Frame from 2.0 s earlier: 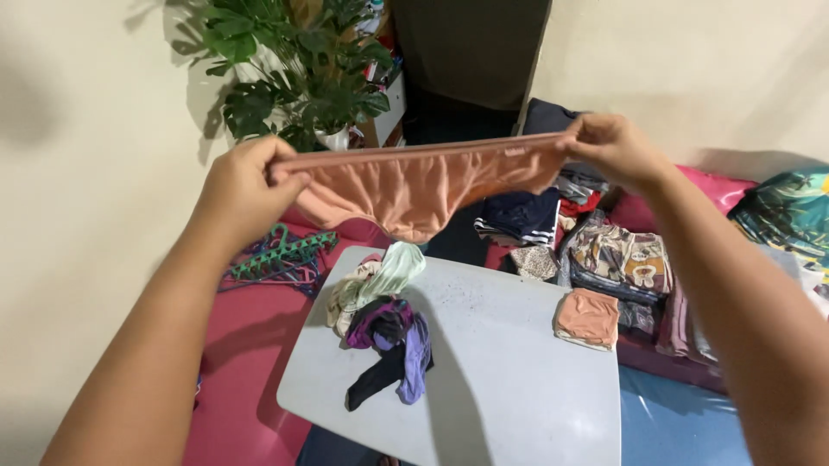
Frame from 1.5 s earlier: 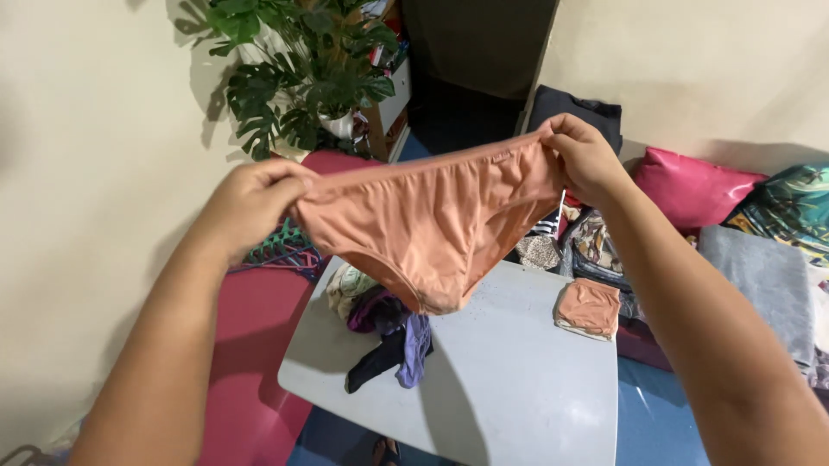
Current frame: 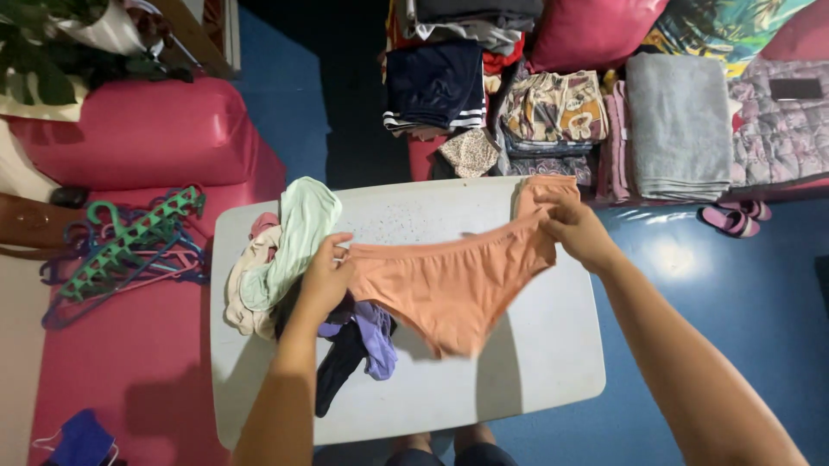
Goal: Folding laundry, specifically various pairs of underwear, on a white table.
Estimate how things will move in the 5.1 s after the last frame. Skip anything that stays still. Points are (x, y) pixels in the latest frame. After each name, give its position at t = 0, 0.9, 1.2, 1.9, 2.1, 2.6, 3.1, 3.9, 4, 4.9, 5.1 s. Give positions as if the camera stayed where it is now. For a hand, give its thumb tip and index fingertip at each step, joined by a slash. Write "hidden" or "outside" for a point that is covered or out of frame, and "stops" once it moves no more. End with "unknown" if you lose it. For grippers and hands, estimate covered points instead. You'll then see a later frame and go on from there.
peach underwear: (449, 285) (442, 279) (442, 279) (443, 282) (444, 279) (442, 278) (430, 273) (428, 275) (427, 274) (431, 277) (432, 280)
bunch of purple and black garments: (350, 337) (350, 337) (350, 337) (338, 313) (327, 324) (317, 330) stops
left hand: (353, 262)/(350, 240) (445, 332)/(429, 327) (442, 332)/(434, 323) (378, 310)/(364, 279) (364, 337)/(350, 302) (420, 302)/(413, 273) (426, 292)/(398, 264) (435, 316)/(433, 302) (437, 314)/(425, 281) (433, 355)/(434, 337) (438, 351)/(438, 343)
right hand: (541, 219)/(534, 200) (473, 319)/(473, 315) (464, 324)/(463, 314) (471, 318)/(482, 278) (466, 330)/(476, 277) (466, 299)/(474, 265) (460, 276)/(462, 242) (447, 306)/(439, 275) (447, 327)/(438, 295) (478, 339)/(473, 323) (469, 346)/(456, 333)

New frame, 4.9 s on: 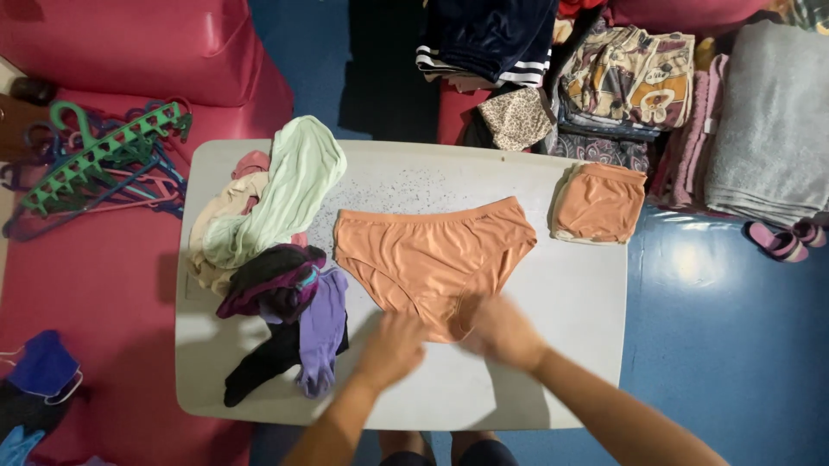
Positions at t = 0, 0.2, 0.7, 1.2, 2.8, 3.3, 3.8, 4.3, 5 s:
peach underwear: (435, 261) (436, 265) (437, 268) (434, 252) (440, 250) (440, 250) (437, 259) (407, 255) (423, 248)
left hand: (421, 350)/(426, 331) (427, 347)/(428, 338) (425, 340)/(423, 327) (415, 242)/(396, 230) (437, 289)/(425, 240) (419, 269)/(412, 229) (354, 249)/(341, 246) (376, 235)/(364, 240) (435, 246)/(426, 240)
right hand: (475, 340)/(473, 324) (463, 349)/(451, 333) (475, 329)/(464, 318) (454, 233)/(460, 230) (579, 338)/(574, 337) (666, 385)/(677, 385) (523, 240)/(536, 227) (423, 256)/(428, 243) (456, 247)/(443, 235)

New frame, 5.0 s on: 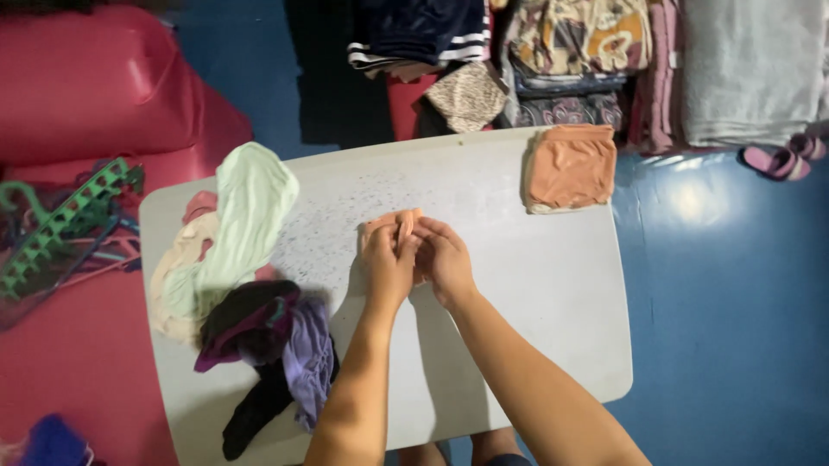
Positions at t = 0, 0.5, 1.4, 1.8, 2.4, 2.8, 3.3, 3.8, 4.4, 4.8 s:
peach underwear: (399, 239) (391, 244) (402, 266) (432, 254) (578, 186) (573, 177) (572, 185) (584, 179) (586, 164) (583, 157)
left hand: (408, 236)/(399, 231) (400, 238)/(402, 229) (388, 243)/(382, 242) (413, 221)/(422, 211) (448, 279)/(456, 275) (458, 321)/(460, 315) (505, 291)/(500, 283) (552, 228)/(550, 216) (539, 205)/(536, 203) (541, 184)/(533, 179)
right hand: (430, 232)/(415, 222) (408, 240)/(398, 234) (421, 239)/(416, 228) (461, 222)/(446, 224) (599, 171)/(578, 173) (597, 166)/(617, 155) (603, 160)/(613, 158) (604, 156)/(617, 144) (547, 206)/(558, 167) (548, 205)/(555, 170)

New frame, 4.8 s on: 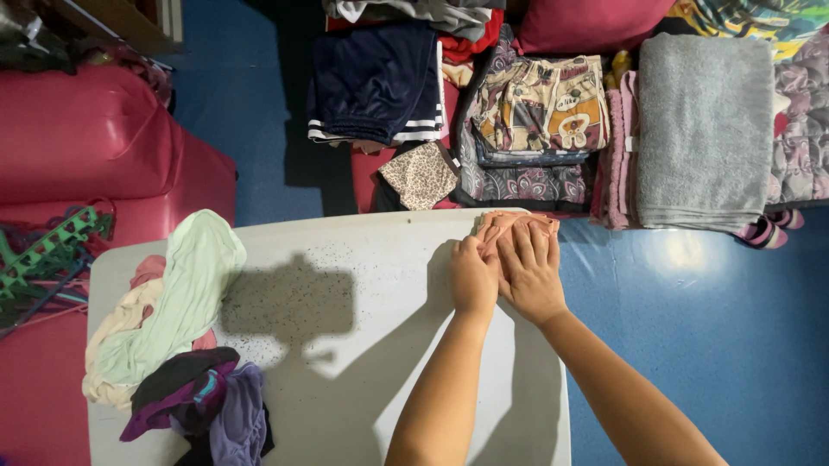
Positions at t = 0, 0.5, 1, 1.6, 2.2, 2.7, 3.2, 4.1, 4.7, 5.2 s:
peach underwear: (514, 237) (486, 262) stops
mint green underwear: (189, 287) (189, 287) (189, 287) (189, 287) (189, 287) (179, 301) (213, 387) (241, 329) (292, 378) (218, 454)
bunch of purple and black garments: (207, 408) (207, 408) (207, 408) (207, 408) (191, 445) outside stops
left hand: (491, 249)/(483, 244) (393, 377)/(396, 377) outside (243, 454)/(238, 442) (223, 348)/(222, 339) (158, 319)/(154, 301) (70, 414)/(93, 367) (89, 405)/(61, 360) (254, 444)/(271, 410) (136, 426)/(151, 396)
right hand: (494, 271)/(503, 238) (491, 270)/(501, 232) (507, 256)/(515, 212) (273, 361)/(260, 339) outside/(225, 451) (363, 399)/(364, 377) (223, 343)/(229, 310) (386, 315)/(400, 288) (251, 324)/(252, 275) (202, 461)/(156, 446)

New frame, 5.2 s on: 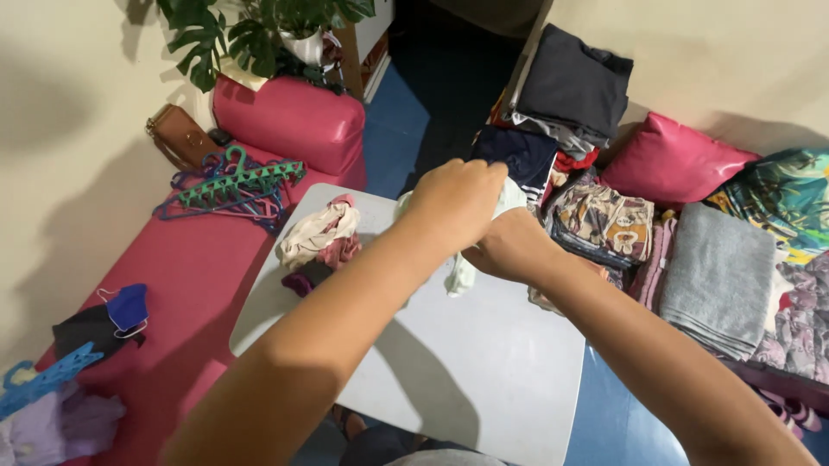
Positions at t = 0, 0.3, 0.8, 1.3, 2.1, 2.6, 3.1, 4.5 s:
mint green underwear: (466, 252) (469, 279) (426, 228) (444, 313) (445, 203) (480, 177) (473, 188) (452, 313)
left hand: (487, 198)/(487, 196) (495, 193)/(493, 195) (338, 184)/(339, 184) (352, 273)/(352, 272) (364, 161)/(352, 163) (377, 185)/(376, 182) (371, 160)/(369, 145) (440, 357)/(431, 340)
right hand: (462, 249)/(456, 227) (453, 244)/(449, 218) (498, 237)/(489, 234) (497, 311)/(495, 278) (539, 197)/(545, 188) (583, 159)/(587, 152) (592, 188)/(592, 179) (457, 373)/(463, 349)

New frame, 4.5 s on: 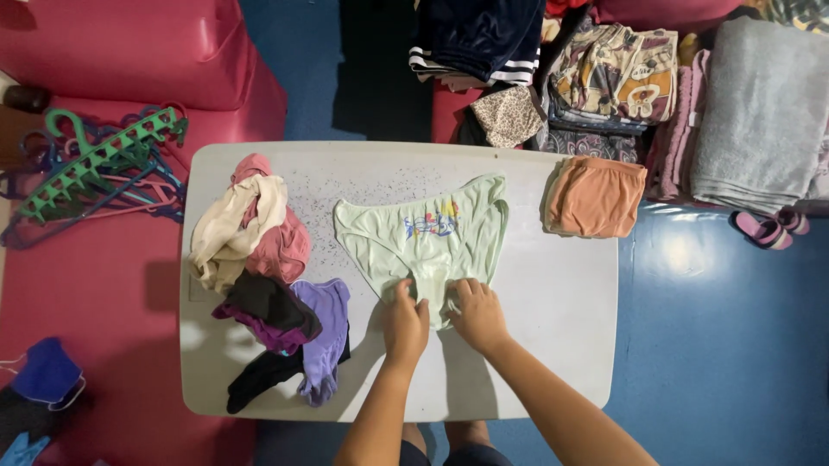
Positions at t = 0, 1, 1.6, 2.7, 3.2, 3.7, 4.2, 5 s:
mint green underwear: (427, 246) (420, 264) (422, 245) (394, 243) (423, 235) (430, 232) (436, 244) (480, 224)
left hand: (427, 301)/(411, 282) (423, 336)/(425, 319) (396, 230)/(385, 232) (352, 233)/(318, 220) (439, 240)/(432, 233) (444, 251)/(450, 234) (421, 261)/(403, 238) (474, 190)/(461, 190)
right hand: (451, 314)/(452, 287) (462, 325)/(452, 310) (447, 222)/(453, 222) (427, 236)/(427, 223) (434, 235)/(417, 230) (447, 251)/(448, 242) (450, 240)/(472, 225) (511, 215)/(494, 194)

